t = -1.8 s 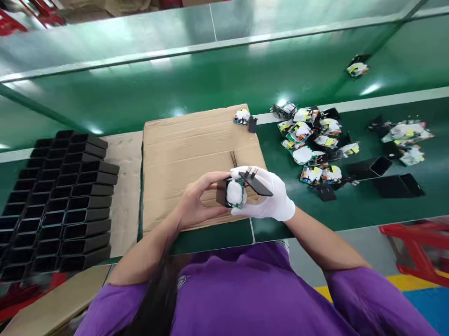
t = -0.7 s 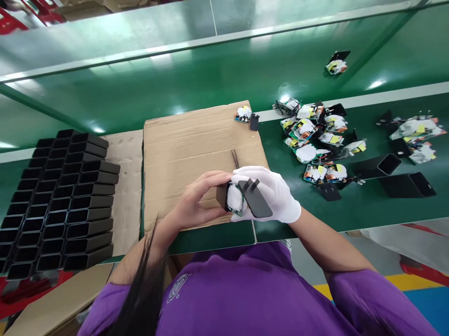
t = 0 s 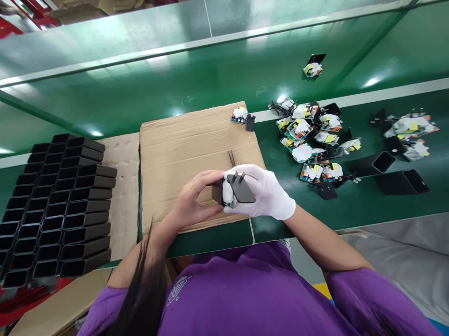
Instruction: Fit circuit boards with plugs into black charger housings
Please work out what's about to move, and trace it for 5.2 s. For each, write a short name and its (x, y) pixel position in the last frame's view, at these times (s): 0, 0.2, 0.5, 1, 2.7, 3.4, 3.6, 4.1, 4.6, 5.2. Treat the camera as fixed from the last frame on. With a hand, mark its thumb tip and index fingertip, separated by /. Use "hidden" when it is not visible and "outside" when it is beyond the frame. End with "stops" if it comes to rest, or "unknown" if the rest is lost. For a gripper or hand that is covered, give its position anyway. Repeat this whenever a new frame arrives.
black charger housing: (219, 191) (237, 186) (231, 184) (242, 182) (260, 177) (265, 188) (238, 197) (157, 175) (140, 184) (142, 237)
circuit board with black plug: (229, 192) (243, 186) (235, 185) (248, 185) (286, 177) (264, 186) (235, 199) (152, 146) (117, 150) (122, 236)
left hand: (227, 201)/(228, 174) (218, 194)/(216, 171) (215, 190)/(212, 164) (219, 186)/(216, 161) (247, 156)/(244, 140) (236, 151)/(240, 135) (242, 169)/(232, 141) (165, 133)/(212, 140) (161, 138)/(206, 148) (224, 183)/(213, 163)
right hand: (226, 208)/(226, 176) (220, 202)/(222, 167) unknown

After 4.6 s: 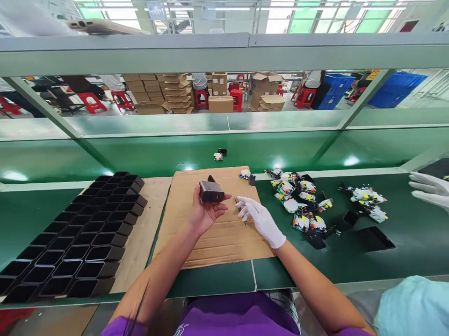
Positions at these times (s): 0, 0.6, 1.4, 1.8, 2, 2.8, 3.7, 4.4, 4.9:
black charger housing: (212, 193) (208, 216) (225, 147) (200, 151) stops
circuit board with black plug: (211, 179) (207, 209) (224, 142) (198, 146) stops
circuit board with black plug: (218, 156) (218, 156) (218, 156) (184, 151) (198, 157) (227, 208) (253, 189) (246, 200) (243, 207)
black charger housing: hidden hidden hidden hidden hidden hidden (146, 200) (205, 210) (221, 214)
left hand: (198, 181)/(225, 190) (233, 219)/(226, 203) (196, 164)/(191, 157) (193, 148)/(191, 149) (201, 153)/(202, 156) (207, 208)/(202, 195) (151, 194)/(149, 195) (209, 222)/(205, 193) (229, 218)/(223, 208)
right hand: (246, 202)/(234, 199) (219, 209)/(218, 198) (227, 150)/(231, 155) (223, 166)/(221, 167) (213, 174)/(214, 168) (228, 202)/(226, 197) (258, 180)/(252, 185) (249, 189)/(242, 193) (247, 203)/(241, 193)

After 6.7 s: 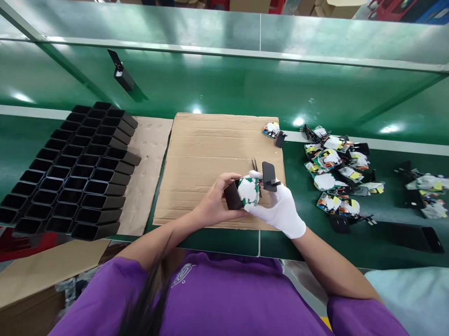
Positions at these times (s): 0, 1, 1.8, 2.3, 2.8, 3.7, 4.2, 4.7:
circuit board with black plug: (248, 190) (249, 197) (245, 198) (291, 182) (335, 226) (296, 233) (300, 227) (332, 196)
black charger housing: (233, 195) (235, 196) (244, 176) (250, 165) (355, 166) (397, 193) (393, 196) (378, 177)
left hand: (247, 215)/(240, 178) (244, 213)/(248, 183) unknown
right hand: (241, 203)/(246, 173) (242, 213)/(248, 182) outside outside (448, 210)/(448, 197) outside outside outside

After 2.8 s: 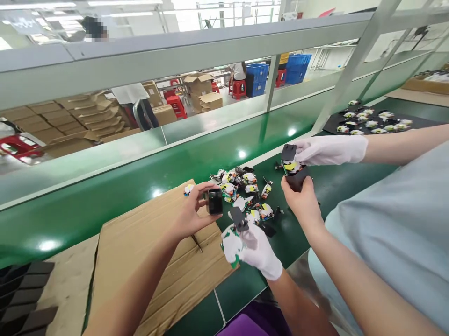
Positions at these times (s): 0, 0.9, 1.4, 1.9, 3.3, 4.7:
circuit board with black plug: (232, 245) (231, 269) (231, 260) (242, 216) (246, 198) hidden
black charger housing: (215, 201) (239, 203) (241, 206) (234, 197) (230, 205) (222, 213)
left hand: (222, 213)/(214, 188) (235, 207)/(244, 192) (246, 216)/(245, 192) (238, 208)/(237, 188) (237, 220)/(237, 184) (231, 225)/(229, 200)
right hand: (265, 196)/(265, 188) (312, 181)/(306, 176) (313, 184)/(304, 177) (306, 186)/(294, 182) (310, 184)/(299, 175) unknown

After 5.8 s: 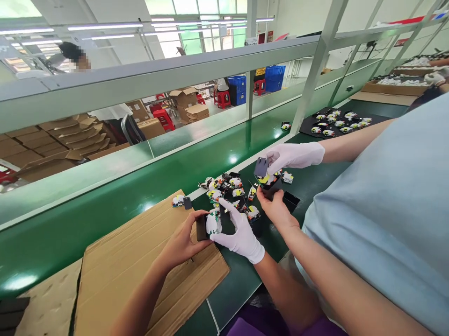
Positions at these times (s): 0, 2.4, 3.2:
circuit board with black plug: (213, 223) (112, 257) (96, 265)
black charger housing: (202, 227) (105, 265) (104, 267)
left hand: (209, 238)/(206, 215) (127, 272)/(109, 241) (128, 271)/(104, 241)
right hand: (211, 241)/(215, 200) (122, 276)/(108, 215) (122, 276)/(79, 237)

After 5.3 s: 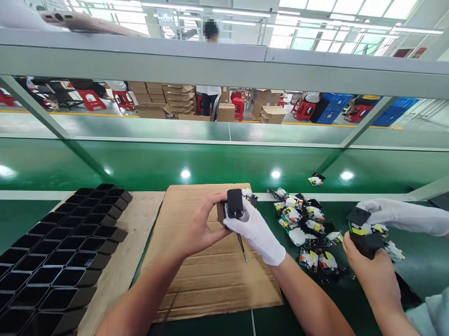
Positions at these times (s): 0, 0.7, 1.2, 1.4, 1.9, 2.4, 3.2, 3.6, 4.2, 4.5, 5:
circuit board with black plug: hidden (225, 198) (220, 197) (219, 196) (219, 200) (212, 197) (238, 162) (298, 155) (264, 154) (193, 180) (249, 209)
black charger housing: (224, 213) (232, 203) (227, 202) (226, 202) (228, 204) (220, 200) (232, 187) (287, 193) (273, 185) (196, 184) (250, 207)
left hand: (230, 225)/(228, 198) (226, 204)/(227, 193) (227, 207)/(223, 192) (225, 207)/(223, 195) (229, 207)/(225, 195) (220, 193)/(220, 187) (215, 166)/(245, 178) (280, 173)/(296, 177) (279, 183)/(272, 165) (210, 188)/(198, 179) (258, 223)/(251, 205)

